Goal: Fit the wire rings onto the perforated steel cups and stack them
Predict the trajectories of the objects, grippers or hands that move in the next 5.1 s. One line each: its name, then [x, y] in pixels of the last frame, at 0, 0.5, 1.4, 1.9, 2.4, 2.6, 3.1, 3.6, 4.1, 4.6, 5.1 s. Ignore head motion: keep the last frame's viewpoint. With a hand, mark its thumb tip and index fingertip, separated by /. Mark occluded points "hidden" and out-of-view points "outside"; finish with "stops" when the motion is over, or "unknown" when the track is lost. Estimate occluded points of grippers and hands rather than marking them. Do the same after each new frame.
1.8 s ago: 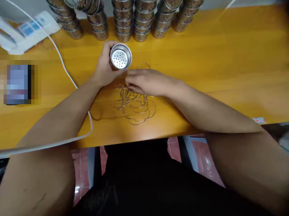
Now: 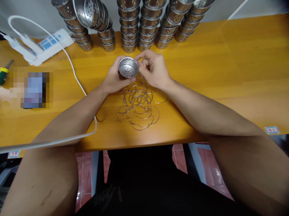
curved wire ring: [140, 61] [138, 62] [137, 63] [137, 63] [136, 64] [137, 62] [138, 63] [136, 64] [136, 64] [134, 66] [131, 69]
left hand: [137, 79]/[132, 61] [138, 82]/[133, 61] [139, 83]/[134, 62] [139, 83]/[133, 62] [140, 84]/[130, 63] [140, 81]/[130, 61] [136, 81]/[130, 63] [138, 83]/[130, 62] [141, 82]/[133, 62] [142, 82]/[133, 63] [141, 86]/[133, 67]

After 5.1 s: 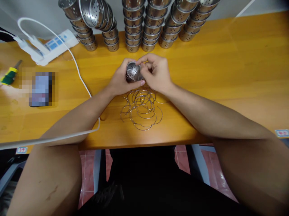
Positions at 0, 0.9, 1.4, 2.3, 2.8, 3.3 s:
perforated steel cup: [134, 73] [131, 71] [131, 67] [129, 60] [131, 62] [133, 63]
curved wire ring: [135, 68] [131, 73] [129, 67] [133, 57] [134, 59] [135, 59]
left hand: [144, 86]/[136, 66] [139, 87]/[135, 66] [141, 79]/[134, 60] [139, 67]/[131, 53] [138, 72]/[132, 54] [141, 74]/[133, 56]
right hand: [133, 63]/[135, 68] [131, 73]/[137, 72] [133, 75]/[133, 64] [133, 74]/[132, 60] [132, 77]/[132, 65] [132, 80]/[131, 70]

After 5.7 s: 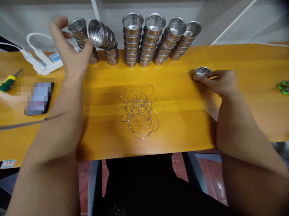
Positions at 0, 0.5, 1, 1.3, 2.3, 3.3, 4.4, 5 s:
perforated steel cup: [104, 35] [107, 47] [110, 60] [112, 68] [124, 79] [122, 72] stops
perforated steel cup: [97, 33] [102, 41] [109, 51] [114, 58] [135, 75] [162, 73] stops

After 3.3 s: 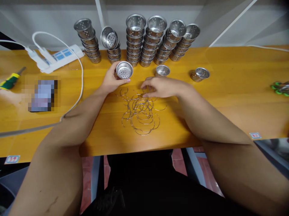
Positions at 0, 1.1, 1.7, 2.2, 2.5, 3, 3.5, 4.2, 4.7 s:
curved wire ring: hidden hidden hidden hidden hidden [145, 94] [146, 88] [144, 74] [144, 73]
left hand: [130, 81]/[123, 63] [130, 82]/[123, 65] [130, 83]/[123, 65] [131, 80]/[124, 64] [131, 81]/[124, 65] [130, 82]/[123, 65] [130, 80]/[123, 65] [130, 84]/[123, 66] [132, 88]/[124, 67]
right hand: [143, 95]/[141, 90] [146, 99]/[143, 99] [146, 98]/[146, 97] [151, 100]/[144, 89] [150, 93]/[147, 96] [148, 96]/[146, 97] [146, 86]/[143, 90] [138, 73]/[138, 74] [139, 74]/[137, 72]

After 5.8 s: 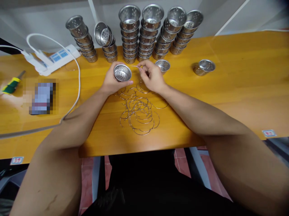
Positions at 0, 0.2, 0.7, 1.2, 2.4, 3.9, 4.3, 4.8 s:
perforated steel cup: [122, 74] [122, 74] [127, 74] [124, 75] [127, 74] [130, 77] [131, 79] [127, 77]
curved wire ring: [138, 68] [132, 73] [137, 71] [136, 72] [138, 71] [136, 72] [132, 74] [128, 78]
left hand: [133, 83]/[123, 66] [133, 85]/[123, 67] [132, 87]/[126, 65] [131, 90]/[124, 67] [130, 89]/[127, 67] [134, 93]/[131, 70] [136, 96]/[133, 69] [133, 93]/[131, 72]
right hand: [137, 70]/[134, 69] [131, 76]/[129, 74] [132, 73]/[130, 70] [134, 73]/[130, 72] [134, 72]/[131, 71] [131, 72]/[132, 73] [129, 70]/[130, 74] [131, 83]/[133, 79]

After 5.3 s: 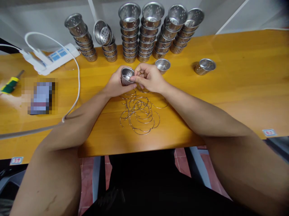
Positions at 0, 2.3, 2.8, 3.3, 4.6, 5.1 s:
perforated steel cup: [128, 76] [213, 60] stops
perforated steel cup: [162, 66] [162, 66] [162, 66] [161, 67] [123, 70] [124, 70]
curved wire ring: [128, 79] [216, 57] [213, 59] stops
curved wire ring: hidden hidden hidden hidden [135, 100] [140, 95]
left hand: [135, 90]/[132, 71] [127, 81]/[126, 66] [128, 81]/[127, 68] [128, 81]/[127, 67] [128, 75]/[121, 59] [131, 80]/[120, 58]
right hand: [129, 81]/[134, 77] [203, 65]/[210, 63] [202, 60]/[215, 46] [154, 75]/[156, 61] [137, 101]/[137, 102] [140, 92]/[141, 93]

